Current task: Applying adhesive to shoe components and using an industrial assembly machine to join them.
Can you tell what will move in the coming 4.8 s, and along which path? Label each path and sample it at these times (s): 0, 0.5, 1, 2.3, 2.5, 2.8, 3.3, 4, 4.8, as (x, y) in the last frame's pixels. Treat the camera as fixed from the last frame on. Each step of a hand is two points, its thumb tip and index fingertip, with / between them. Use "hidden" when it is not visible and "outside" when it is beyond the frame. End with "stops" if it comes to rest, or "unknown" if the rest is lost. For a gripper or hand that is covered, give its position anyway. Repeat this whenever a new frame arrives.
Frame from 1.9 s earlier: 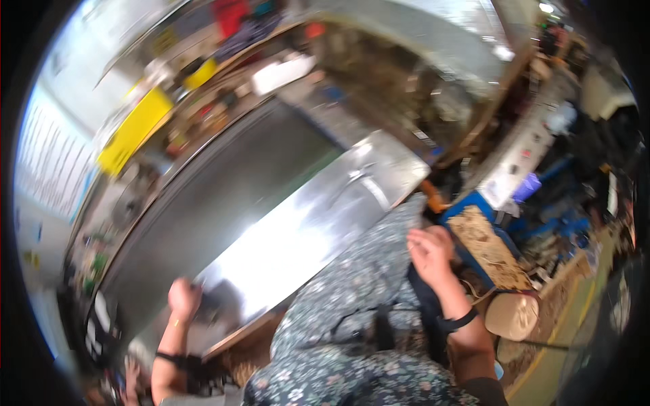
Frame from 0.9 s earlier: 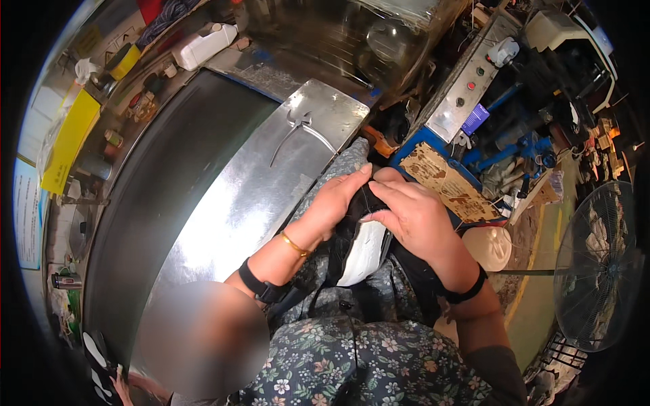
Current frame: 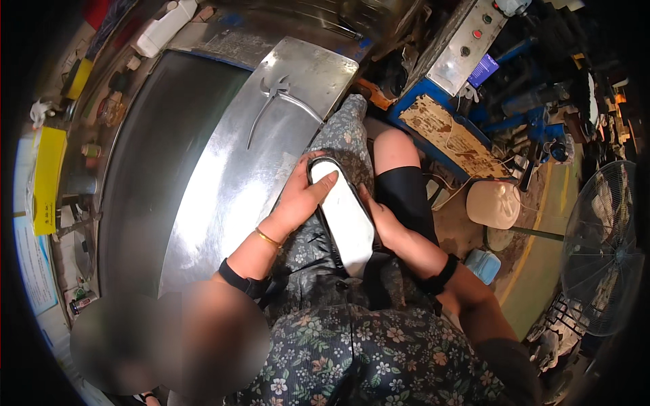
black patent lace-up shoe with white insole: (342, 215) (346, 201) (314, 202) (222, 179) (222, 179) (222, 179) (229, 158) (449, 94) (586, 108)
black patent lace-up shoe with white insole: hidden hidden hidden (584, 115) (504, 96) (312, 180) (335, 105) (324, 5) (324, 5)
left hand: (335, 174)/(327, 156) (342, 169)/(335, 150) (307, 165)/(292, 176) (284, 235)/(281, 219) (349, 164)/(355, 148) (261, 127)/(294, 126) (240, 165)/(201, 148) (327, 216)/(328, 177) (331, 224)/(332, 213)
right hand: (361, 184)/(345, 208) (356, 194)/(349, 178) (322, 194)/(340, 178) (571, 111)/(590, 107) (478, 166)/(517, 131) (352, 236)/(362, 144) (378, 116)/(375, 95) (461, 160)/(480, 109) (577, 123)/(586, 103)

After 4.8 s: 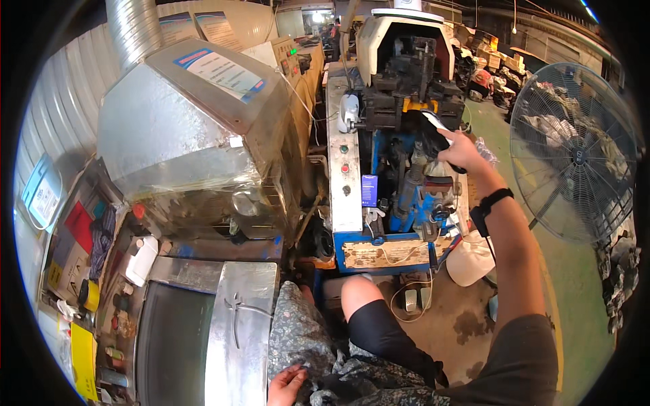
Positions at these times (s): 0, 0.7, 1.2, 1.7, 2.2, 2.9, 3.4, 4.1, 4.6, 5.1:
black patent lace-up shoe with white insole: (439, 137) (429, 139) (423, 123) (424, 114) (423, 111) (424, 110) (426, 112) (426, 120) (424, 150) (286, 356)
left hand: (303, 374)/(305, 367) (304, 377)/(306, 370) (301, 372)/(304, 369) (300, 368)/(302, 366) (303, 367)/(303, 364) (307, 368)/(305, 365) (310, 369)/(306, 364) (312, 371)/(313, 368) (313, 368)/(317, 363) (268, 343)/(276, 340)
right hand: (442, 158)/(439, 131) (424, 169)/(428, 143) (416, 147)/(421, 125) (415, 134)/(422, 114) (415, 132)/(420, 113) (414, 125)/(421, 105) (416, 124)/(425, 105) (420, 142)/(431, 118) (420, 192)/(435, 161) (311, 356)/(294, 332)

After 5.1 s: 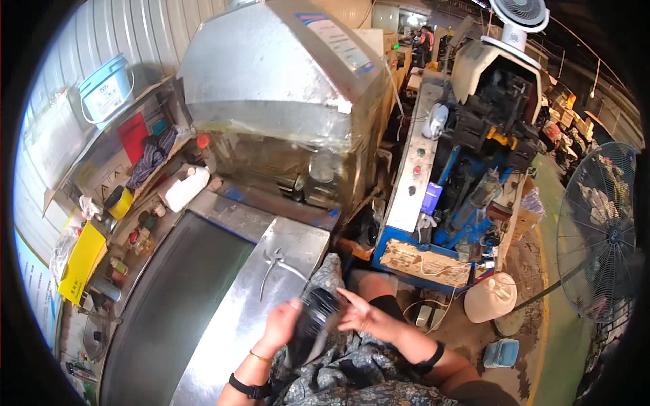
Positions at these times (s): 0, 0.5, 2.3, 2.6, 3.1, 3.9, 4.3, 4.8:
black patent lace-up shoe with white insole: (313, 323) (330, 267) (314, 200) stops
left hand: (301, 305)/(307, 304) (253, 337)/(252, 333) (316, 342)/(317, 345) (328, 327)/(325, 301) (328, 325)/(325, 306) (328, 326)/(326, 309) unknown
right hand: (345, 328)/(332, 302) (347, 266)/(342, 257) (489, 191)/(493, 165) (385, 288)/(377, 285) (382, 246)/(379, 244) (379, 274)/(377, 268) (381, 260)/(380, 250) (394, 257)/(389, 255)

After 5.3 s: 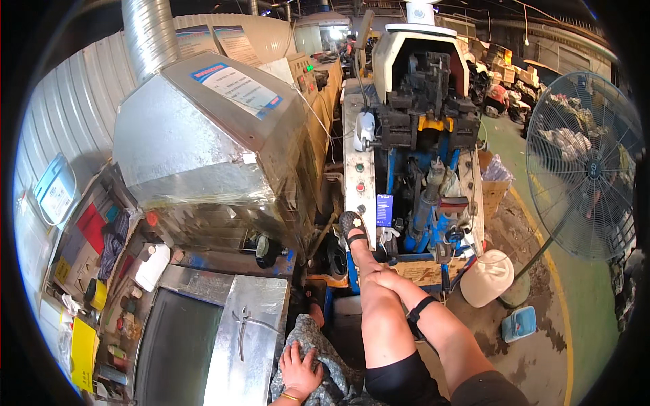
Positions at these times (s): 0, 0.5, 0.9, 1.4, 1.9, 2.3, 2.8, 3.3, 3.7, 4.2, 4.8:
right hand: (369, 278)/(368, 268) (365, 271)/(366, 258) (371, 267)/(369, 264) (358, 281)/(363, 278) (347, 281)/(348, 280) (335, 314)/(342, 307) (341, 285)/(356, 263) (352, 287)/(363, 273) (365, 290)/(369, 280) (353, 277)/(366, 262) (356, 281)/(359, 275)

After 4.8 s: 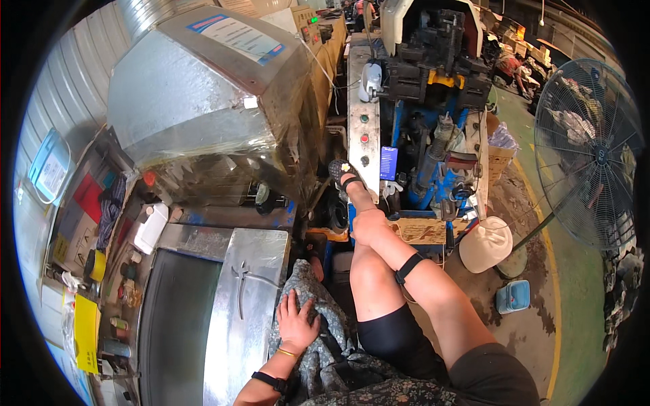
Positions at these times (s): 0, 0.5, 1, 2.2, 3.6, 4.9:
black patent lace-up shoe with white insole: hidden outside outside (315, 343) (305, 336) (288, 309)
left hand: (317, 319)/(310, 302) outside/(217, 405) outside (307, 323)/(294, 301) (299, 315)/(291, 303) (268, 310)/(279, 301)
right hand: (358, 234)/(361, 228) (362, 200)/(366, 200) (358, 202)/(362, 199) (300, 323)/(294, 307) (319, 328)/(320, 323) (312, 311)/(306, 292)

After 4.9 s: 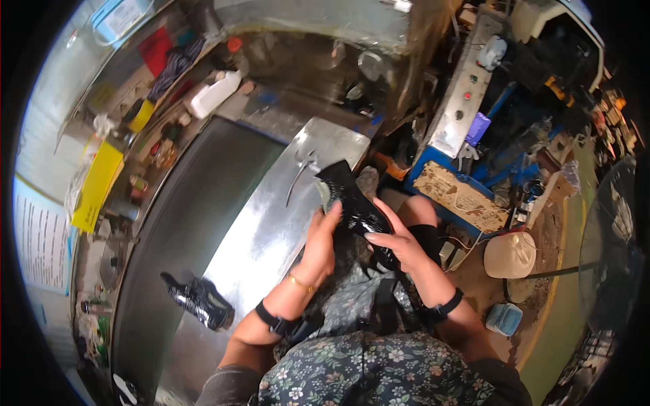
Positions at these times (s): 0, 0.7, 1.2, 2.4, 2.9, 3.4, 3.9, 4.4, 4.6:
black patent lace-up shoe with white insole: (357, 211) (566, 128) (558, 121) hidden hidden hidden hidden hidden hidden
black patent lace-up shoe with white insole: (200, 300) hidden hidden (196, 299) (300, 220) (364, 258) (356, 253) stops
left hand: (328, 206)/(338, 203) (350, 264)/(352, 254) (355, 263)/(357, 253) (184, 276)/(180, 288) (303, 280)/(320, 266) (353, 194)/(365, 200) (348, 216)/(344, 201) (351, 219)/(346, 206) (348, 216)/(351, 205)
right hand: (376, 225)/(371, 204) (559, 146)/(569, 129) (546, 143)/(555, 125) unknown

